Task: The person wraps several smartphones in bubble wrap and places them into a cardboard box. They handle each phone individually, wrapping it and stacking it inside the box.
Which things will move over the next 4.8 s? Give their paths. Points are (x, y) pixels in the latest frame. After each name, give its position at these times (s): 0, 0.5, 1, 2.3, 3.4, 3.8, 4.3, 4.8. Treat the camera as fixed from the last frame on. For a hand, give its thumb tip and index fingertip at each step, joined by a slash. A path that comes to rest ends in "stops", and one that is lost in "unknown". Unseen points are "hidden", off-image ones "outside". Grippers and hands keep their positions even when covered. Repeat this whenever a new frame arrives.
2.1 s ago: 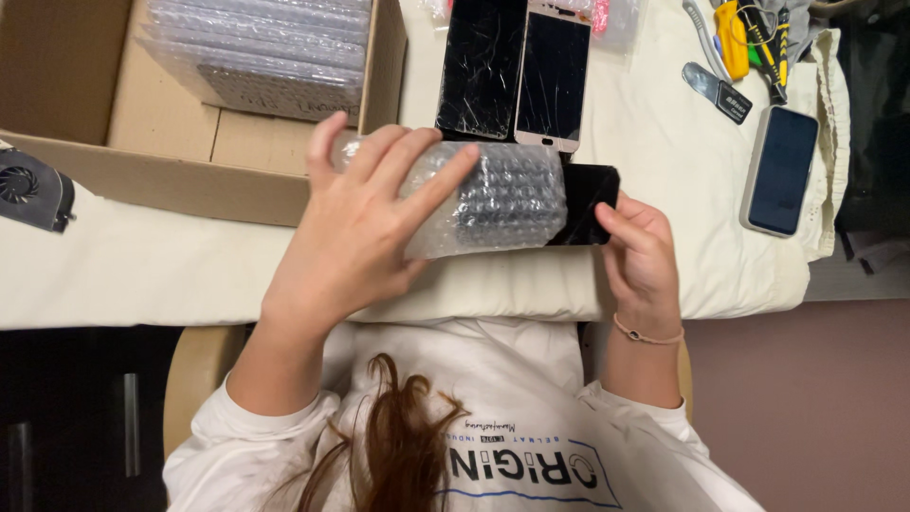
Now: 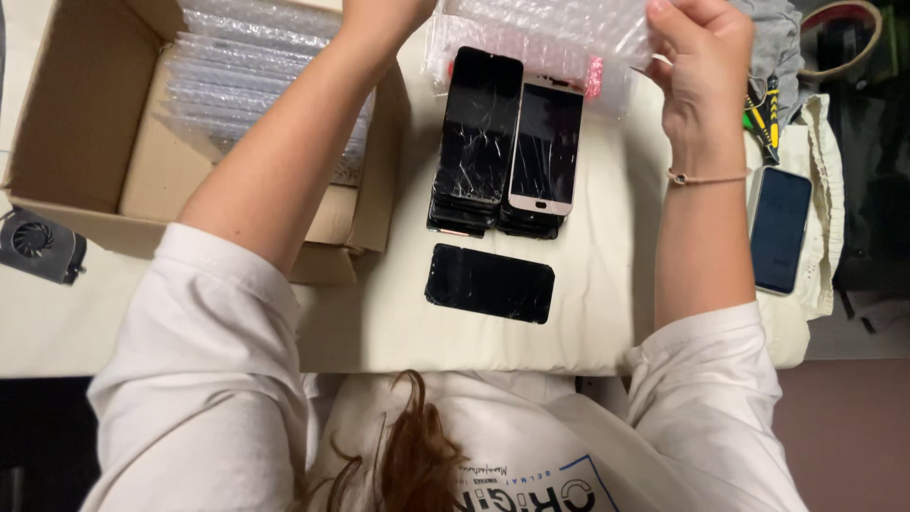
cracked black phone screen: (489, 283) (489, 283) (489, 283) (533, 292) (565, 138) (558, 136) (548, 136) (543, 145)
clear bubble wrap sleeve: (545, 20) (520, 29) (528, 39) stops
right hand: (646, 9)/(650, 2) (589, 23)/(608, 26) (617, 34)/(631, 48) (596, 262)/(622, 233) (593, 179)/(590, 171) (577, 179)/(590, 155) (569, 189)/(586, 159) (418, 177)/(410, 165)

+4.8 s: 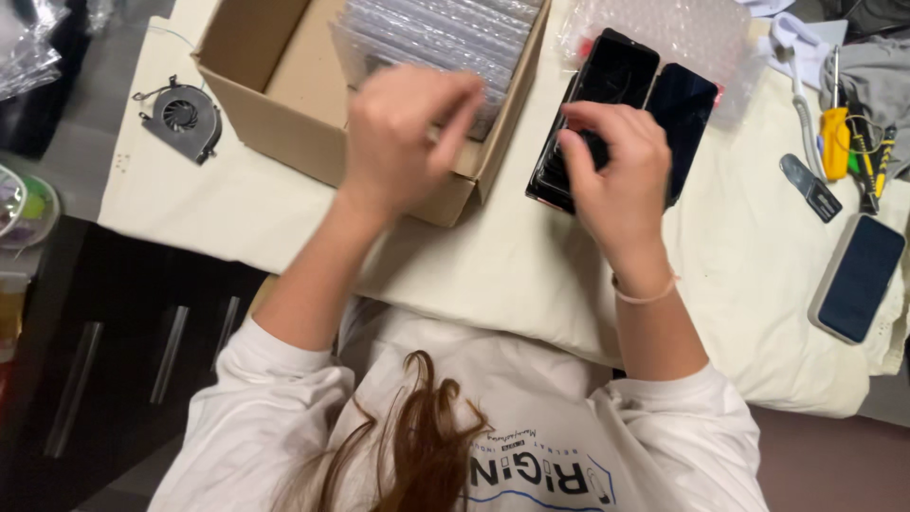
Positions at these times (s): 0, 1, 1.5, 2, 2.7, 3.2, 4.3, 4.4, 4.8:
white phone without back cover: hidden (435, 34) (635, 156) (573, 222) (622, 237) (622, 241) (613, 256) stops
clear bubble wrap sleeve: hidden (435, 34) (645, 145) (588, 223) (628, 240) (630, 242) (620, 258) (618, 257) (606, 252)
right hand: (567, 131)/(564, 118) (478, 109)/(474, 92) (546, 234)/(555, 213) (669, 256)/(675, 246) (651, 259)/(652, 230) (659, 252)/(664, 253) (647, 270)/(644, 250) (645, 271)/(641, 252) (650, 268)/(643, 274)

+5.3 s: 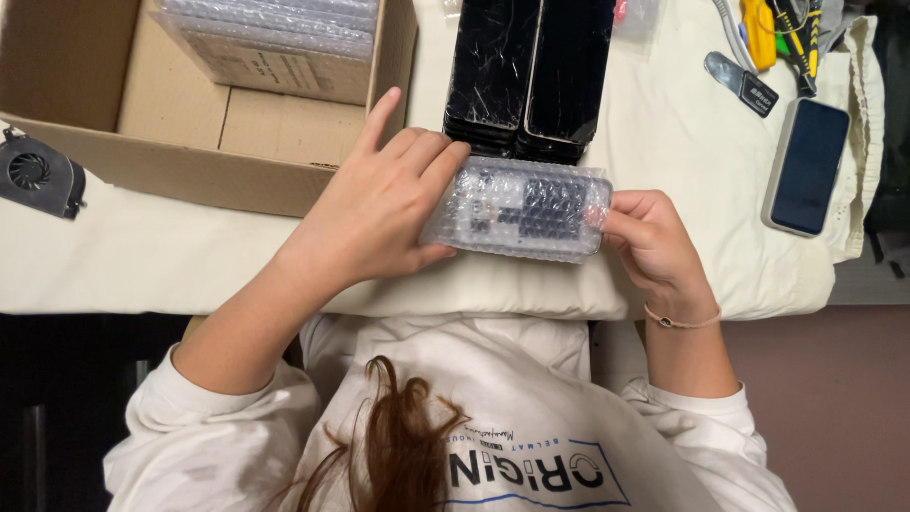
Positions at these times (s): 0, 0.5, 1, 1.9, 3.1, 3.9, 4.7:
white phone without back cover: (533, 209) (540, 206) (552, 206) (578, 196) (613, 185) (539, 208) (513, 207)
clear bubble wrap sleeve: (506, 208) (494, 203) (488, 199) (464, 186) (439, 170) (432, 148) (440, 154)
left hand: (455, 255)/(462, 149) (439, 252)/(445, 143) (434, 251)/(442, 138) (407, 241)/(413, 121) (379, 231)/(376, 107) (375, 216)/(364, 88) (380, 218)/(376, 95)
right hand: (586, 216)/(575, 213) (593, 210)/(589, 217) (607, 207)/(608, 220) (635, 196)/(644, 214) (666, 191)/(665, 199) (588, 207)/(594, 221) (556, 206)/(571, 232)

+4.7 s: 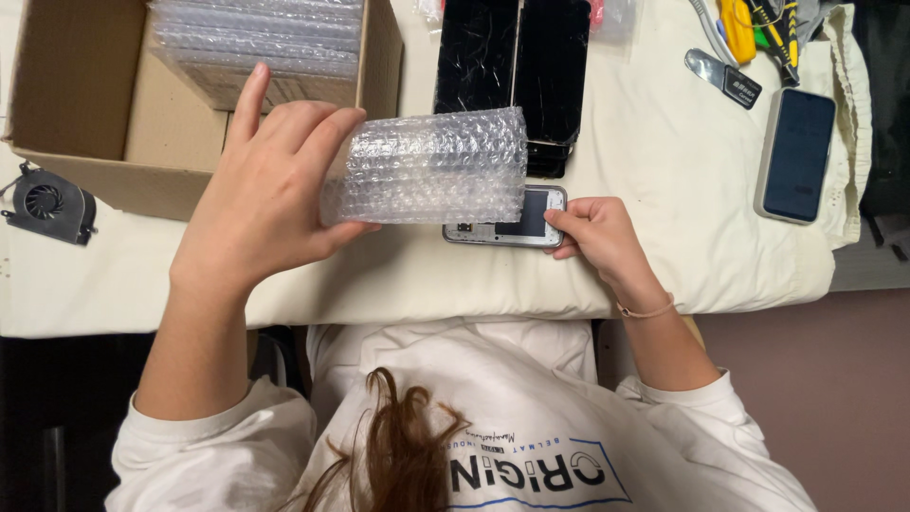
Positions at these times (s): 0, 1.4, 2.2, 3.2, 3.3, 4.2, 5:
white phone without back cover: (505, 215) (502, 215) (502, 215) (502, 215) (502, 215) (502, 212) (577, 190)
clear bubble wrap sleeve: (422, 168) (556, 96) outside outside stops
left hand: (370, 232)/(357, 116) (451, 89)/(451, 78) outside outside outside (446, 189)/(432, 186) (510, 242)/(516, 231)
right hand: (546, 211)/(562, 236) (640, 94)/(637, 101) outside outside outside (560, 215)/(559, 211) (595, 139)/(598, 125)

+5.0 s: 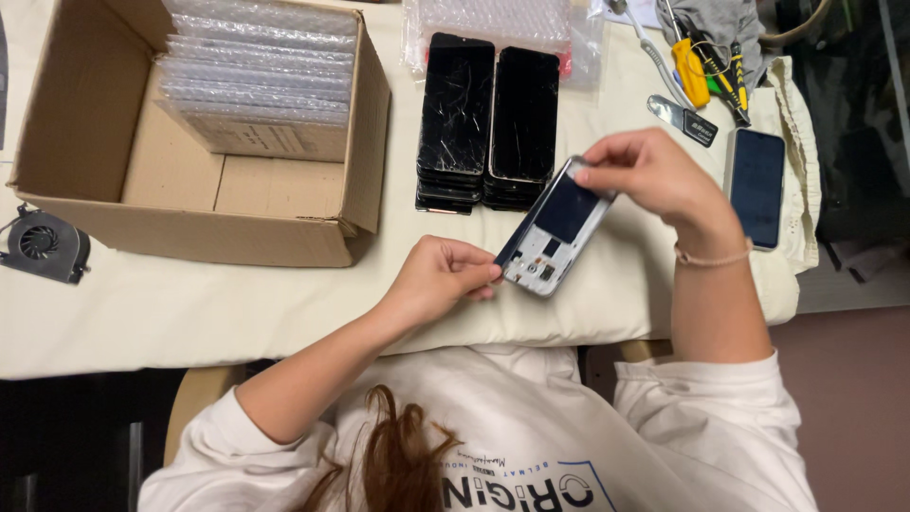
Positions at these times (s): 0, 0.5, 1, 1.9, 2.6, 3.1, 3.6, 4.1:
white phone without back cover: (556, 226) (539, 117) (520, 113) (518, 113) (528, 112) stops
left hand: (494, 276)/(500, 265) (506, 218)/(503, 179) (512, 224)/(487, 171) (513, 224)/(492, 174) (413, 221)/(424, 215) (206, 127)/(209, 118) (219, 153)/(222, 132) (165, 201)/(189, 46)
right hand: (570, 180)/(572, 167) (536, 66)/(547, 71) (515, 64)/(522, 67) (510, 58)/(510, 43) (401, 103)/(390, 100) (332, 114)/(327, 118) (341, 137)/(349, 159) (366, 163)/(363, 152)

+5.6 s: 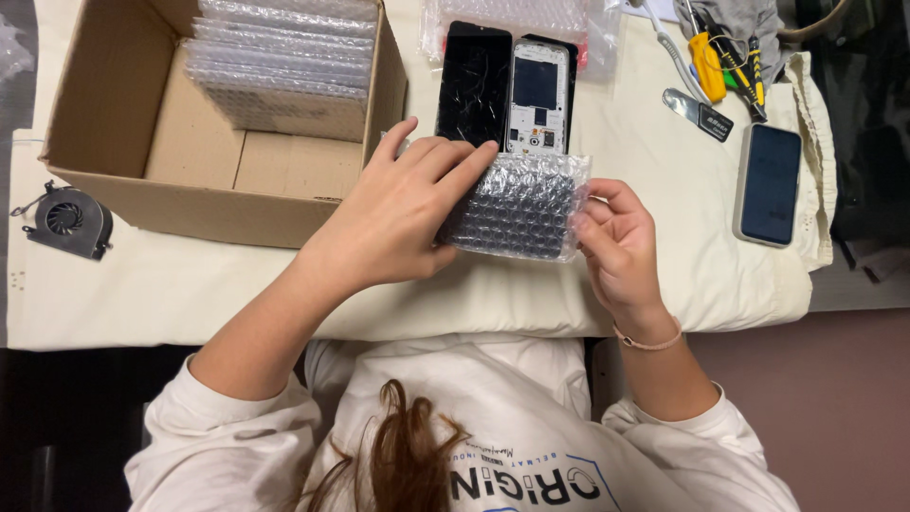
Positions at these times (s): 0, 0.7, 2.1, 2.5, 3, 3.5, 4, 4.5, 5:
cracked black phone screen: (491, 206) (482, 223) (519, 214) (522, 211) (532, 213) (539, 208) (544, 205) (553, 199) (560, 192)
clear bubble wrap sleeve: (495, 203) (486, 223) (492, 206) (472, 202) (462, 202) (442, 196) (421, 193) (398, 192) (360, 185)
left hand: (447, 248)/(494, 146) (460, 262)/(504, 180) (400, 199)/(400, 187) (379, 195)/(379, 182) (362, 195)/(364, 182) (342, 190)/(343, 177) (320, 188)/(320, 174) (296, 187)/(294, 172) (258, 187)/(258, 170)
right hand: (575, 216)/(586, 191) (560, 225)/(552, 224) (605, 198)/(591, 200) (607, 198)/(592, 203) (620, 199)/(603, 204) (625, 193)/(612, 198) (631, 189)/(616, 193) (637, 187)/(621, 189) (637, 184)/(629, 193)

